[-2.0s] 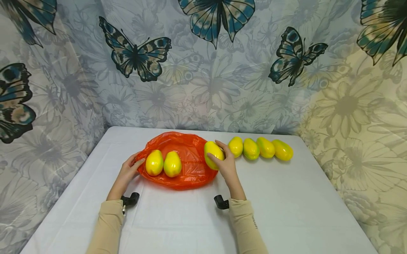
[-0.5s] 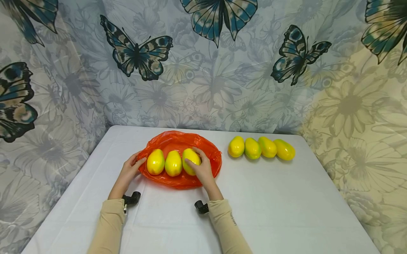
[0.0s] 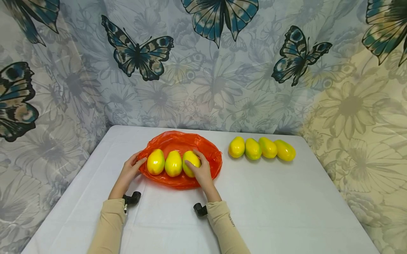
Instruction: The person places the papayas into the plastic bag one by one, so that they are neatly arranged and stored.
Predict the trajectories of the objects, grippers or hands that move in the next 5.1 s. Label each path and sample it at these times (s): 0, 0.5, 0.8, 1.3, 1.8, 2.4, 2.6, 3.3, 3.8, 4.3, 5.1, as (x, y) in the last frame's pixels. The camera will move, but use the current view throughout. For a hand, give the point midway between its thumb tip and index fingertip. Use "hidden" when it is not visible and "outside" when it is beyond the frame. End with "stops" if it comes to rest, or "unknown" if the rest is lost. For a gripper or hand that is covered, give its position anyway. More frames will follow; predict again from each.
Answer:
right hand: (195, 155) (194, 157) (193, 157) (194, 157) (200, 151) (212, 144) (217, 142) (234, 137) (240, 138) (240, 141) (238, 146)

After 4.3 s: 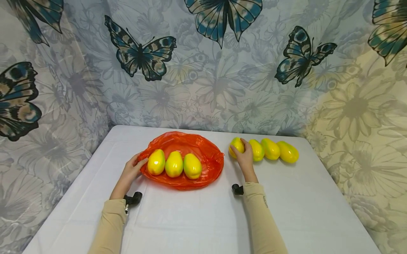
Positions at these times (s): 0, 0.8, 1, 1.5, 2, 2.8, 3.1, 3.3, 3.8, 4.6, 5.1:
yellow-green papaya: (237, 147) (234, 149) (233, 149) (233, 149) (229, 150) (220, 152) (216, 154) (214, 156) (211, 159) (211, 163) (211, 164)
right hand: (242, 143) (240, 147) (240, 148) (240, 148) (235, 149) (226, 151) (222, 153) (219, 155) (216, 158) (216, 162) (216, 163)

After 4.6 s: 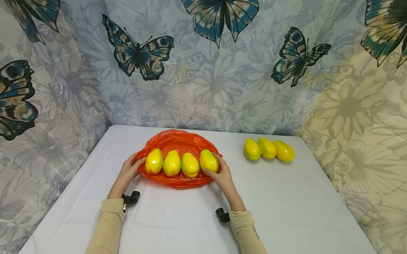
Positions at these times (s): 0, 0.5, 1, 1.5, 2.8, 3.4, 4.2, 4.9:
right hand: (214, 161) (213, 162) (213, 163) (213, 163) (227, 149) (238, 142) (257, 138) (257, 142)

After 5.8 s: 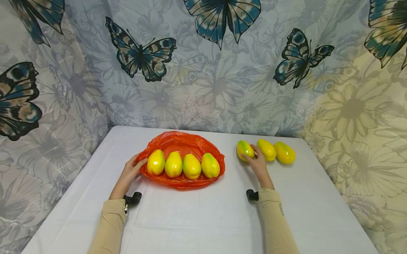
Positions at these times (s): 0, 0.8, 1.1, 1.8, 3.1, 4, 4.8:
yellow-green papaya: (245, 151) (239, 150) (234, 147) (222, 144) (200, 141) (184, 142) (175, 143)
right hand: (253, 150) (246, 149) (241, 147) (229, 143) (206, 140) (189, 140) (181, 141)

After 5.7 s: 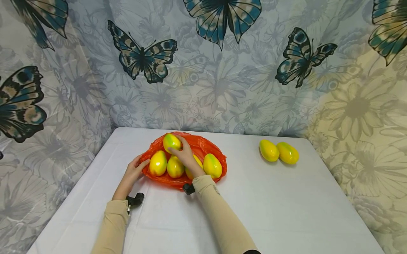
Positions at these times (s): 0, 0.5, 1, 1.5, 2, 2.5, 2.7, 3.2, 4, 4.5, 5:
right hand: (177, 141) (176, 141) (175, 143) (177, 146) (179, 142) (187, 139) (190, 138) (199, 135) (219, 133) (233, 132) (250, 131)

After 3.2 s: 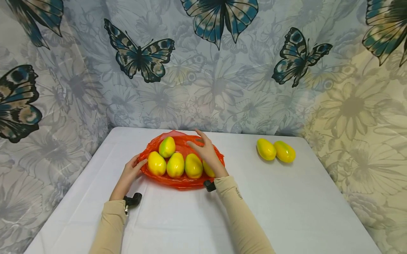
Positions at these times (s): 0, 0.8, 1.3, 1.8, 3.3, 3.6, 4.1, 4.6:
yellow-green papaya: (266, 149) (266, 149) (266, 149) (266, 149) (263, 149) (258, 148) (253, 147) (244, 145)
right hand: (197, 135) (217, 132) (231, 132) (248, 131) (271, 140) (267, 144) (262, 146) (253, 143)

